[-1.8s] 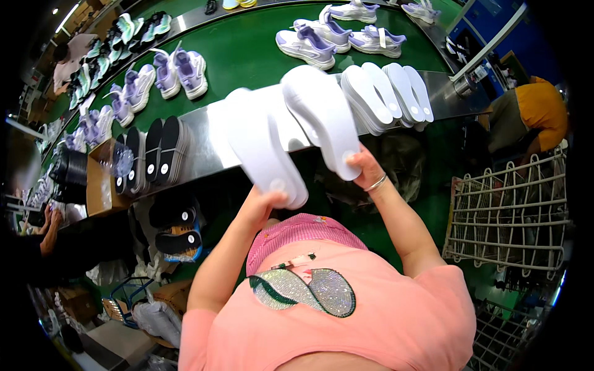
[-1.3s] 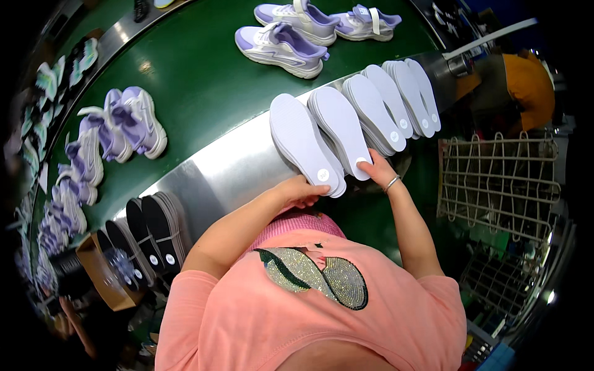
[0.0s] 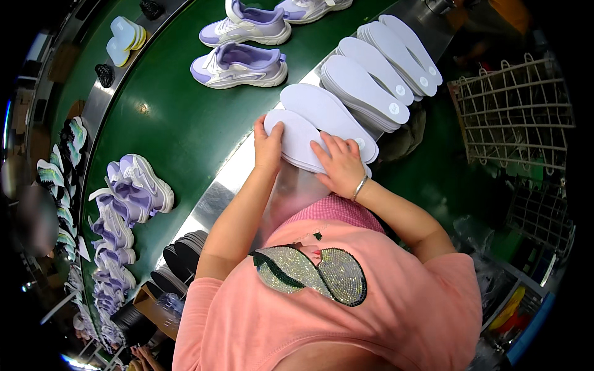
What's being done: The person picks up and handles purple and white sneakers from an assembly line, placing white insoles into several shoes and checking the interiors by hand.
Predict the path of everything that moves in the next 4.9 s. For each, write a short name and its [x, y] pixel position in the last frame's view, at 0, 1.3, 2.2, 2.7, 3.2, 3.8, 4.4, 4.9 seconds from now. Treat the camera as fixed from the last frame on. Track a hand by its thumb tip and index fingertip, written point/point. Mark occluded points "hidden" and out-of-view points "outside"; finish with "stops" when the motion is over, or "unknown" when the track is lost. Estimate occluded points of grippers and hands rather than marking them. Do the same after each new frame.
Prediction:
stack of white insoles: [306, 144] [322, 126] stops
purple and white sneaker: [239, 67] [239, 67] [228, 60] [201, 169] [228, 191] [229, 187] [216, 187] [223, 187]
purple and white sneaker: [245, 28] [245, 28] [239, 32] [223, 133] [256, 159] stops
white insole: hidden hidden hidden hidden [332, 140] [280, 130] [261, 182] [238, 195]
left hand: [281, 122]/[269, 115] [293, 80]/[282, 77] [252, 183]/[243, 175] [223, 181]/[205, 173] [219, 197]/[199, 194] [210, 183]/[201, 179] [208, 180]/[205, 178] [219, 177]/[214, 172]
right hand: [321, 175]/[315, 144] [387, 128]/[391, 122] [264, 70]/[259, 55] [232, 176]/[231, 161] [284, 163]/[287, 147] [283, 152]/[285, 134] [231, 198]/[236, 187] [264, 203]/[264, 197]

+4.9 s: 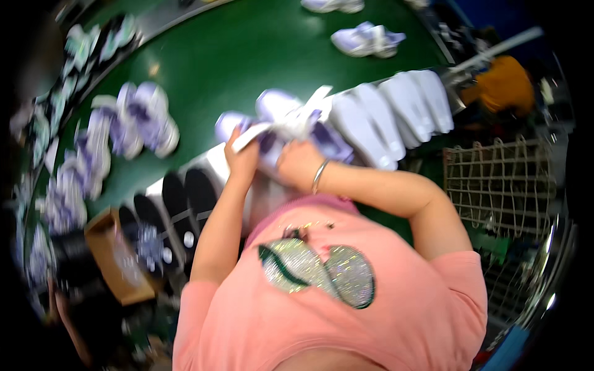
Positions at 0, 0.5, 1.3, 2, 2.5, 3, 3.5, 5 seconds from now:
purple and white sneaker: [255, 142] [255, 153] [262, 151] [267, 151] [249, 147] stops
purple and white sneaker: [302, 121] [302, 121] [302, 121] [302, 121] [302, 121] [313, 133] [302, 128] [306, 131]
white insole: [273, 151] [272, 160] [278, 160] [283, 161] [266, 164] stops
white insole: hidden hidden hidden [376, 116] [379, 109] [394, 115] [327, 133] hidden
left hand: [254, 131]/[247, 127] [247, 131]/[252, 140] [250, 129]/[254, 139] [250, 127]/[251, 134] [211, 109]/[206, 106] [312, 111]/[296, 110] [311, 119]/[295, 112] [313, 117]/[300, 114]
right hand: [290, 172]/[290, 167] [295, 170]/[294, 166] [290, 161]/[292, 160] [305, 186]/[298, 180] [380, 126]/[386, 116] [392, 117]/[390, 126] [335, 151]/[340, 144] [327, 146]/[314, 133]

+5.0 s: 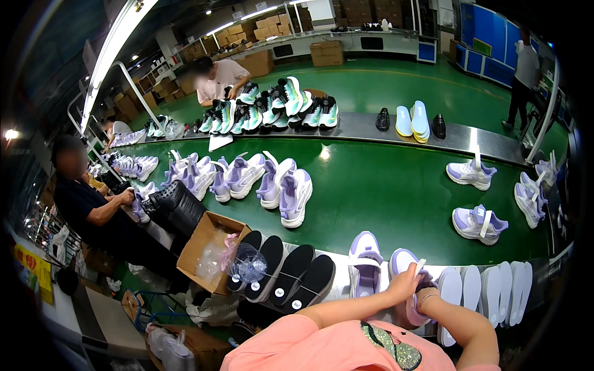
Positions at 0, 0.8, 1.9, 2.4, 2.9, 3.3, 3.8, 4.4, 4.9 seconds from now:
purple and white sneaker: [410, 283] [408, 285] [405, 289] [409, 288] [414, 293] [407, 293] [407, 289] [405, 289] [415, 294]
right hand: [416, 303]/[414, 289] [406, 318]/[407, 303] [402, 304]/[407, 308] [407, 308]/[411, 310] [412, 317]/[413, 317] [443, 310]/[441, 305] [412, 329]/[412, 322] [412, 317]/[412, 317] [415, 317]/[419, 320]

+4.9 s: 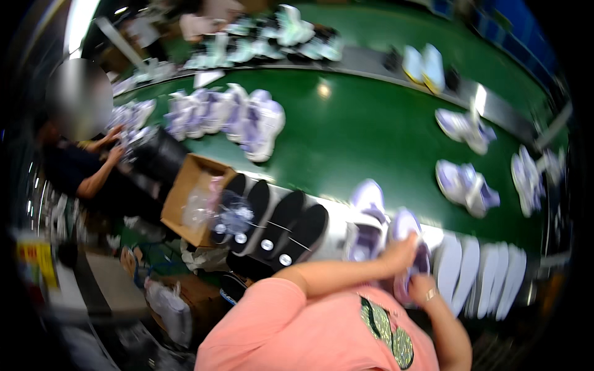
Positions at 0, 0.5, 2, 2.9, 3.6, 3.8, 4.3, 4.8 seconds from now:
purple and white sneaker: [367, 224] [367, 224] [365, 228] [335, 134] [326, 138] stops
purple and white sneaker: [408, 255] [408, 248] [400, 241] [368, 150] [359, 146] stops
purple and white sneaker: [466, 187] [466, 187] [466, 187] [450, 180] [448, 160] [445, 159] [429, 162] [397, 233]
purple and white sneaker: [466, 129] [466, 129] [466, 129] [466, 129] [450, 120] [446, 122] [455, 155] [432, 232]
left hand: [414, 249]/[411, 236] [422, 241]/[417, 230] [368, 257]/[366, 245] [356, 161]/[346, 151] [393, 239]/[394, 225] [393, 238]/[394, 223] [406, 223]/[392, 199] [389, 249]/[375, 219]
right hand: [407, 283]/[410, 285] [404, 287]/[415, 283] [409, 252]/[422, 239] [474, 192]/[476, 185] [464, 137]/[466, 123] [462, 139]/[462, 135] [451, 176]/[451, 161] [414, 255]/[418, 251]

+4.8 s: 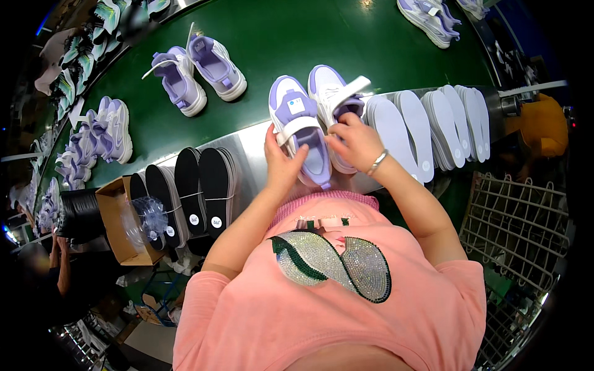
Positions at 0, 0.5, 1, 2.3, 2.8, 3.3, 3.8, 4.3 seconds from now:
purple and white sneaker: [336, 107] [371, 117] stops
white insole: hidden hidden hidden [404, 135] [404, 135] [395, 120] [368, 112] [315, 128]
left hand: [304, 148]/[271, 126] [291, 141]/[278, 125] [292, 156]/[253, 131] [284, 127]/[279, 108] [285, 134]/[290, 127] [309, 119]/[303, 108] [300, 96]/[301, 101] [301, 97]/[300, 97]
right hand: [331, 140]/[335, 134] [301, 154]/[292, 137] [274, 147]/[281, 135] [296, 115]/[298, 101] [370, 134]/[372, 121] [391, 147]/[404, 128] [404, 143]/[406, 140] [330, 143]/[331, 137]

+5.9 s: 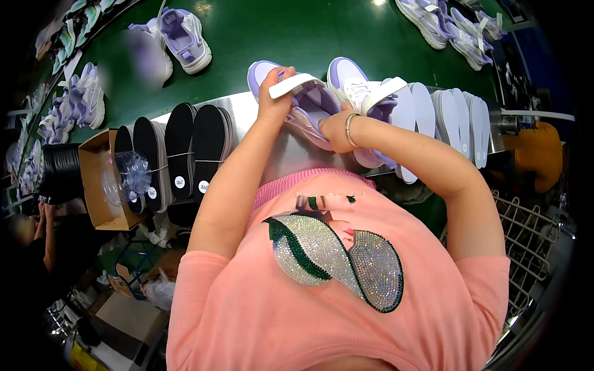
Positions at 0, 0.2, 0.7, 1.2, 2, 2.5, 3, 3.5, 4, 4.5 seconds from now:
purple and white sneaker: [295, 104] [300, 101] [315, 99] [292, 94] stops
purple and white sneaker: [362, 102] [362, 102] [362, 102] [362, 102] [349, 107] [347, 105] [343, 106] [343, 106] [346, 106] [349, 107]
white insole: [313, 116] [315, 114] [331, 133] [315, 123] [292, 110] stops
white insole: hidden hidden [425, 115] [426, 117] [411, 153] [377, 122] [357, 117] [362, 118] [367, 120] [370, 122]
left hand: [292, 69]/[292, 73] [300, 75]/[299, 71] [323, 101]/[325, 90] [339, 79]/[337, 48] [353, 79]/[343, 75] [347, 83]/[338, 77] [349, 87]/[342, 82] [349, 85]/[341, 77] [348, 85]/[340, 82] [346, 91]/[337, 85]
right hand: [339, 144]/[331, 133] [334, 146]/[329, 134] [396, 144]/[400, 132] [419, 135]/[430, 129] [404, 159]/[402, 160] [390, 149]/[392, 140] [361, 133]/[363, 133] [358, 132]/[359, 128] [375, 156]/[376, 151] [376, 160]/[374, 149]

